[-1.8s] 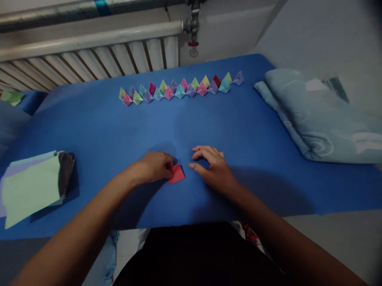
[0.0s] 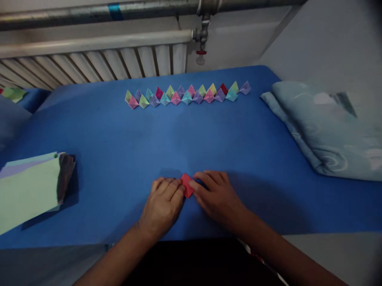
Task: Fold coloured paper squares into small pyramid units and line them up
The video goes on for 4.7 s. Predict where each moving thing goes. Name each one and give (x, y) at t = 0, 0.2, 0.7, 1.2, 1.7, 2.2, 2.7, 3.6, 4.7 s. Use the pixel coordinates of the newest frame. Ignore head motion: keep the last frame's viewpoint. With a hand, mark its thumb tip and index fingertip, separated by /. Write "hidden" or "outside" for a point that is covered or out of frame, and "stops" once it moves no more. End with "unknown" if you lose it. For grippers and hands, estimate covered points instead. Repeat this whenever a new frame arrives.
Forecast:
left hand: (182, 190)/(187, 187) (182, 189)/(186, 187) (181, 189)/(186, 183) (182, 190)/(188, 185) (182, 190)/(188, 187) (181, 189)/(191, 182) (183, 189)/(191, 182) (185, 179)/(186, 180) (184, 180)/(185, 177)
right hand: (196, 189)/(187, 183) (196, 188)/(189, 185) (196, 185)/(188, 184) (196, 187)/(187, 186) (198, 188)/(189, 186) (198, 187)/(193, 185) (198, 185)/(193, 186) (196, 179)/(195, 183) (197, 179)/(194, 182)

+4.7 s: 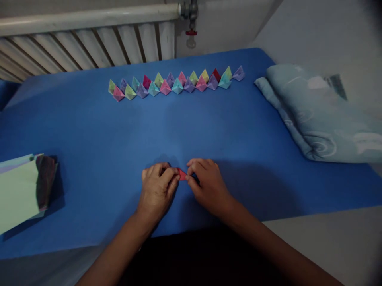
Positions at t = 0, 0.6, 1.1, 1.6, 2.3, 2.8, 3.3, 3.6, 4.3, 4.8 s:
left hand: (177, 175)/(178, 173) (176, 175)/(178, 175) (171, 177)/(177, 173) (169, 177)/(181, 170) (174, 181)/(179, 170) (178, 177)/(179, 175) (176, 170)/(177, 173) (182, 173)/(187, 168) (185, 176)/(185, 172) (192, 179)/(184, 169)
right hand: (190, 173)/(188, 177) (186, 177)/(180, 181) (185, 177)/(181, 181) (189, 175)/(183, 177) (192, 178)/(185, 177) (201, 173)/(194, 172) (202, 175)/(196, 173) (189, 176)/(187, 166) (197, 178)/(187, 176) (200, 186)/(185, 179)

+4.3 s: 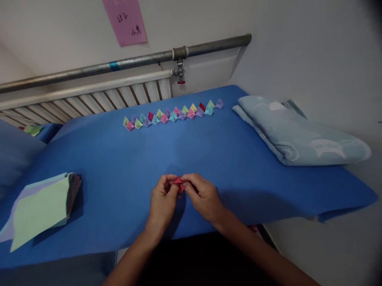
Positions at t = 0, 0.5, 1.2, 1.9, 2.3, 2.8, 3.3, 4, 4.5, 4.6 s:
red folded origami paper: (178, 184) (178, 181) (183, 189) (180, 183) (180, 186) (176, 194) (171, 196) stops
left hand: (178, 182)/(178, 179) (180, 181)/(176, 176) (187, 191)/(183, 197) (183, 188)/(181, 198) (183, 191)/(178, 202) (173, 187)/(171, 195) (168, 193)/(166, 198) (164, 202)/(170, 198) stops
right hand: (186, 182)/(178, 181) (189, 189)/(177, 184) (186, 181)/(186, 188) (182, 187)/(188, 194) (180, 184)/(183, 189) (182, 186)/(181, 187) (172, 206)/(168, 198) (172, 202)/(171, 198) (176, 198)/(173, 198) (176, 198)/(174, 199)

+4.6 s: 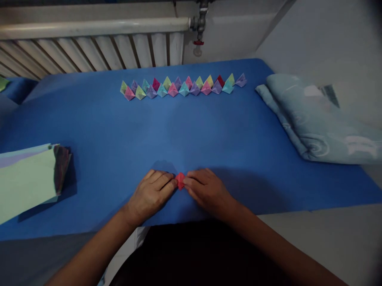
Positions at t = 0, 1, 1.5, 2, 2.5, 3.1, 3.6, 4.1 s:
left hand: (172, 185)/(178, 182) (176, 177)/(175, 182) (175, 175)/(173, 180) (174, 175)/(170, 180) (174, 178)/(165, 178) (174, 178)/(165, 178) (180, 178)/(181, 176) (174, 183)/(176, 180)
right hand: (187, 184)/(183, 184) (189, 178)/(187, 182) (190, 176)/(187, 182) (183, 175)/(186, 177) (184, 175)/(188, 177) (182, 175)/(188, 174) (183, 176)/(187, 174) (202, 176)/(204, 175)

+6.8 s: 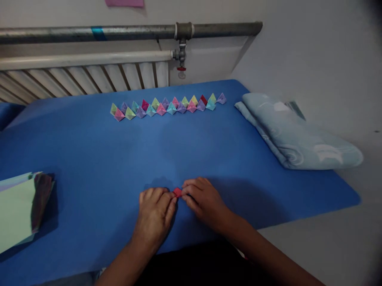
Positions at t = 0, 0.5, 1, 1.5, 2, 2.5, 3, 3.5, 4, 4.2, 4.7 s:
left hand: (174, 197)/(177, 196) (174, 194)/(175, 198) (172, 193)/(174, 199) (172, 193)/(173, 200) (173, 192)/(173, 199) (172, 190)/(170, 198) (174, 195)/(167, 194) (172, 195)/(162, 194) stops
right hand: (184, 193)/(182, 196) (186, 192)/(183, 195) (184, 191)/(184, 194) (184, 191)/(184, 193) (185, 189)/(185, 193) (179, 189)/(185, 192) (179, 190)/(185, 190) (184, 189)/(186, 190) (186, 189)/(188, 189) (187, 189)/(188, 189) (181, 191)/(184, 189)

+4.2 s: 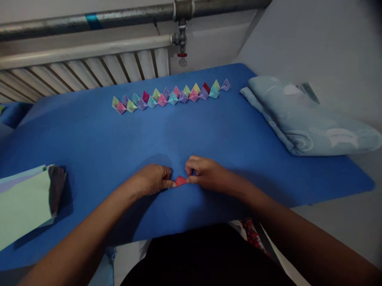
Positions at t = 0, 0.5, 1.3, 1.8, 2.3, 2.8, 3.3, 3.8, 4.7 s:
red folded origami paper: (181, 181) (180, 182) (180, 182) (181, 183) (179, 190) (178, 188) (178, 187) (176, 190) (179, 213)
left hand: (175, 185)/(166, 185) (175, 185)/(165, 186) (175, 187)/(166, 186) (179, 186)/(170, 187) (173, 189)/(174, 188) (176, 189)/(178, 191) (172, 187)/(172, 188) (176, 191)/(173, 185) (173, 204)/(176, 195)
right hand: (190, 178)/(191, 178) (184, 181)/(187, 178) (188, 180)/(189, 178) (190, 181)/(185, 180) (189, 183)/(186, 185) (181, 188)/(178, 190) (187, 186)/(182, 189) (191, 193)/(186, 196) (194, 228)/(184, 233)

